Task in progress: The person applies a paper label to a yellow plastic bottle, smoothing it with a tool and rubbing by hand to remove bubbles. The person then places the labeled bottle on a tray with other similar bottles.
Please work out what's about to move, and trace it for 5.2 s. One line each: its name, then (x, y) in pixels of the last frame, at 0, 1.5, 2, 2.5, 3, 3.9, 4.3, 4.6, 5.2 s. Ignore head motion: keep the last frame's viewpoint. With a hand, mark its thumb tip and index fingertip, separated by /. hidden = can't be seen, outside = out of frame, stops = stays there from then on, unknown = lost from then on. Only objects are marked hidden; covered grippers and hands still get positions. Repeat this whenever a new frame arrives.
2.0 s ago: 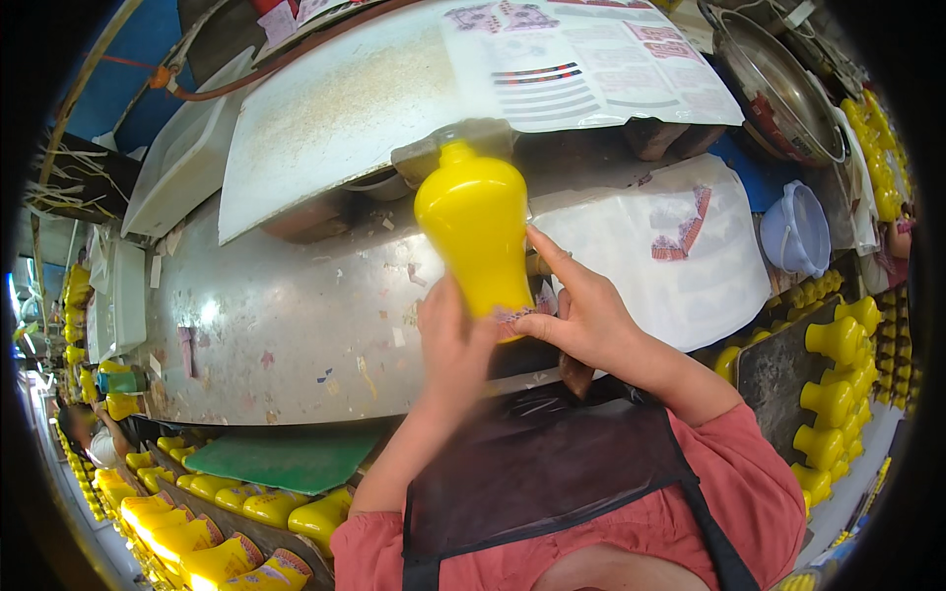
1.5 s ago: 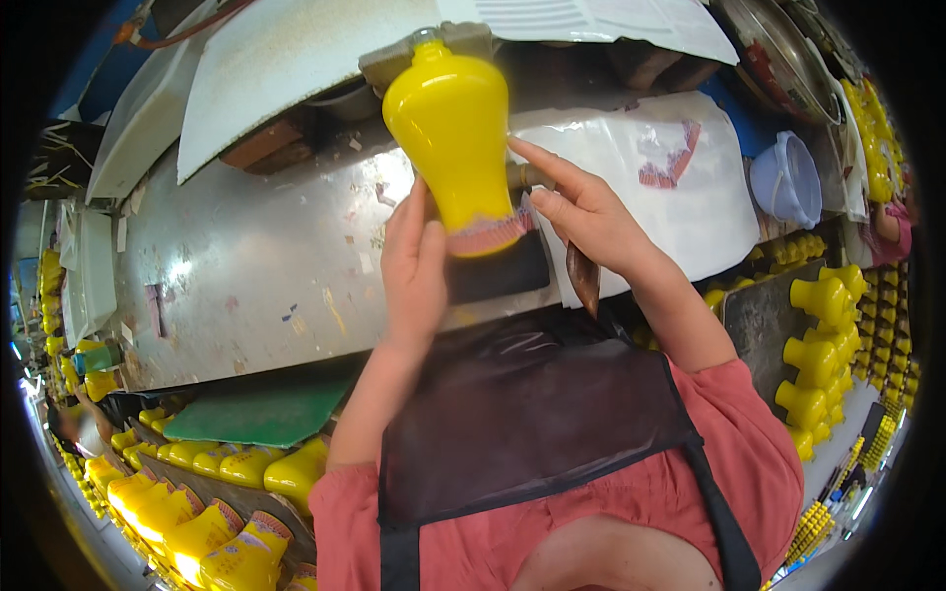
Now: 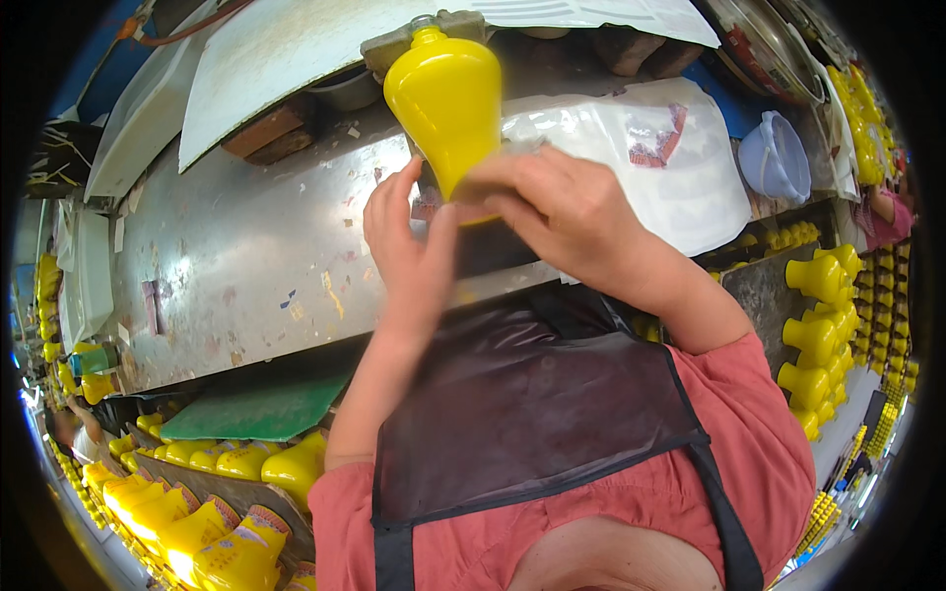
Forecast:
pink patterned label strip: (433, 211) (477, 195) (456, 208) (482, 195) (484, 194) (480, 177) (485, 170) (495, 167) (484, 197)
flat brown scraper: (480, 185) (560, 207) (545, 184) (529, 162) (535, 305) (518, 255) (526, 255) (543, 249) (562, 247)
left hand: (452, 211)/(423, 162) (475, 239)/(407, 182) (446, 244)/(376, 202) (490, 254)/(442, 193) (492, 253)/(446, 194) (479, 231)/(440, 183) (482, 208)/(471, 176) (474, 214)/(447, 155) (490, 200)/(426, 124)
right hand: (503, 192)/(486, 164) (556, 181)/(532, 151) (469, 201)/(454, 181) (544, 164)/(533, 135) (512, 244)/(518, 167) (466, 198)/(509, 95) (472, 193)/(506, 92) (482, 197)/(514, 94) (500, 183)/(508, 170)

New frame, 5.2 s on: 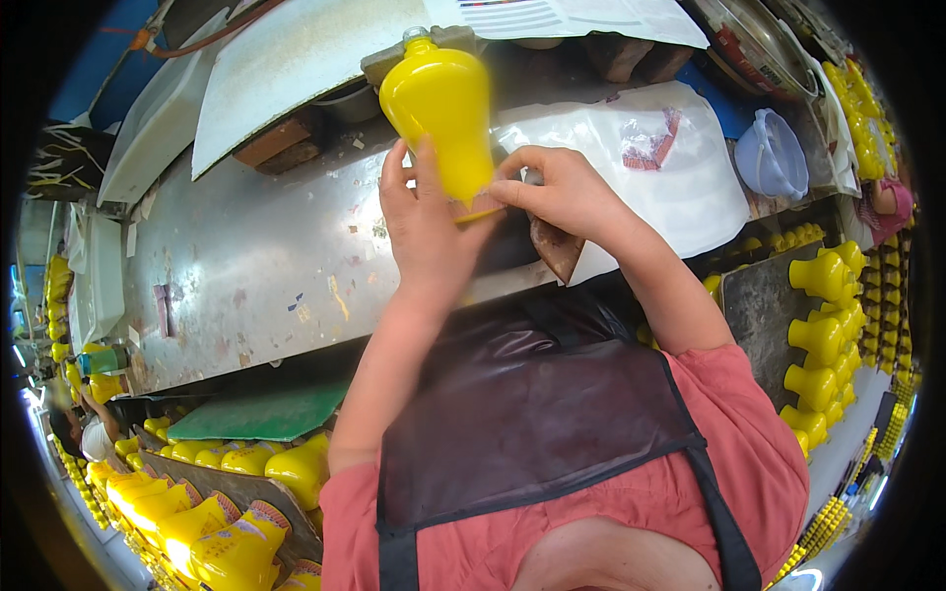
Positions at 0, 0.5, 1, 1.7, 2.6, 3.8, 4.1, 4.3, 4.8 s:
flat brown scraper: (557, 250) (559, 260) (548, 263) (543, 253) (538, 247) (539, 187) (489, 154) (459, 175) (493, 159)
left hand: (487, 206)/(423, 134) (464, 197)/(412, 148) (486, 209)/(417, 145) (455, 193)/(403, 144) (444, 185)/(401, 143) (476, 202)/(403, 146) (483, 213)/(409, 146) (484, 206)/(417, 151) (462, 176)/(408, 133)
right hand: (495, 188)/(504, 177) (495, 196)/(507, 204) (508, 180)/(511, 161) (488, 187)/(476, 158) (483, 174)/(470, 156) (525, 143)/(504, 141) (500, 174)/(487, 144) (487, 197)/(467, 180) (509, 167)/(502, 131)

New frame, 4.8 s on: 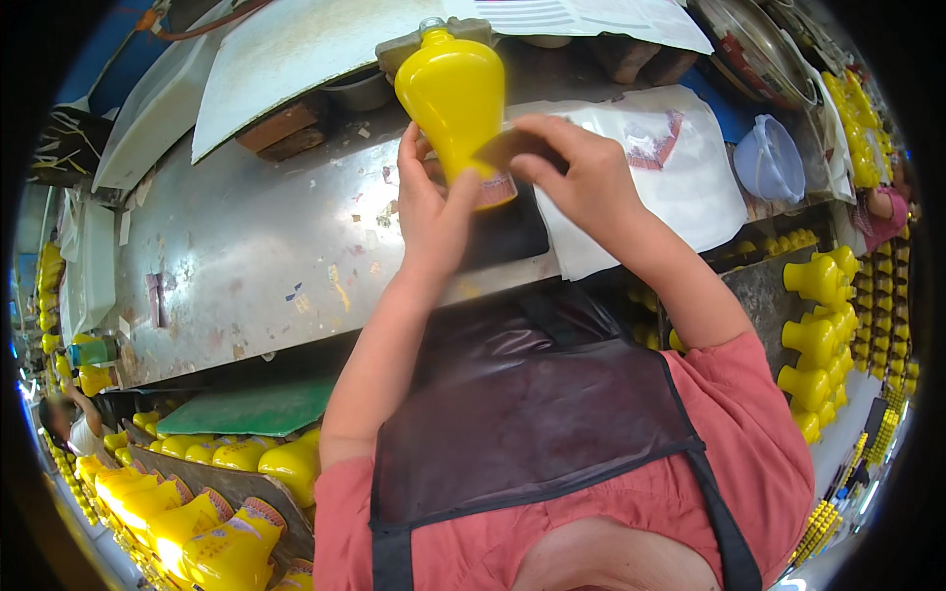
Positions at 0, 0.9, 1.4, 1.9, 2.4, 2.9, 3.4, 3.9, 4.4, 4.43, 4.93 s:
pink patterned label strip: (494, 189) (481, 187) (474, 192) (482, 192) (471, 195) (465, 191) (464, 190) (481, 194) (476, 196) (473, 196) (480, 191)
flat brown scraper: (506, 149) (530, 262) (547, 255) (550, 244) (536, 250) (534, 249) (534, 250) (548, 182) (466, 159) (469, 158) (517, 146)
left hand: (472, 167)/(418, 122) (451, 166)/(418, 121) (489, 197)/(418, 128) (474, 188)/(420, 138) (469, 188)/(423, 139) (473, 182)/(426, 135) (474, 179)/(423, 136) (477, 203)/(422, 143) (499, 205)/(431, 145) (499, 205)/(430, 143) (494, 201)/(441, 126)
right hand: (520, 158)/(516, 123) (482, 201)/(496, 148) (504, 180)/(495, 158) (518, 167)/(513, 152) (494, 181)/(496, 140) (491, 182)/(496, 147) (490, 180)/(496, 146) (538, 151)/(526, 147) (490, 180)/(482, 165) (486, 182)/(477, 168) (527, 172)/(514, 144)

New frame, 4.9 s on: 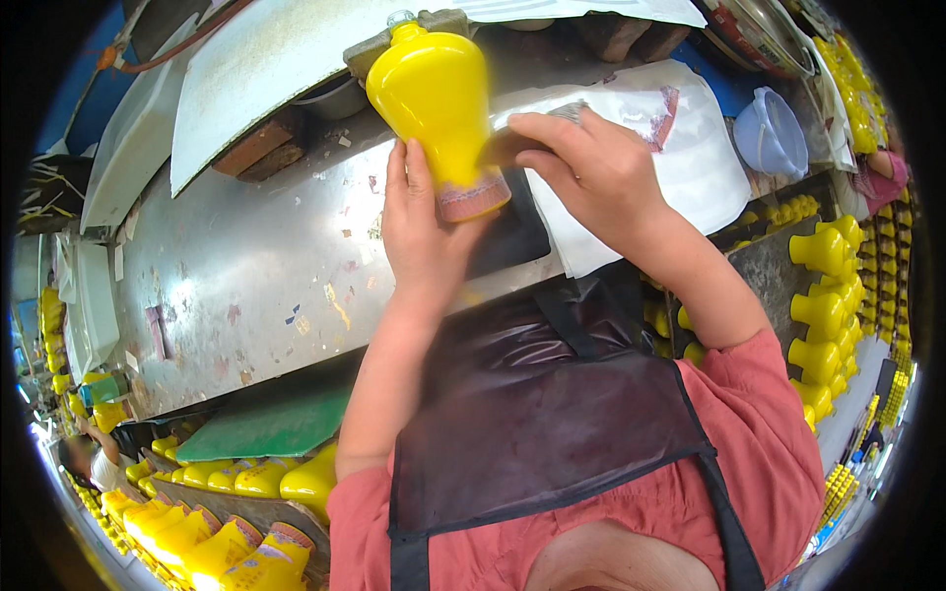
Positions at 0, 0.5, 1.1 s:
flat brown scraper: (507, 148) (507, 136) (536, 199)
right hand: (520, 174)/(504, 147) (520, 161)/(510, 128) (539, 176)/(539, 151)

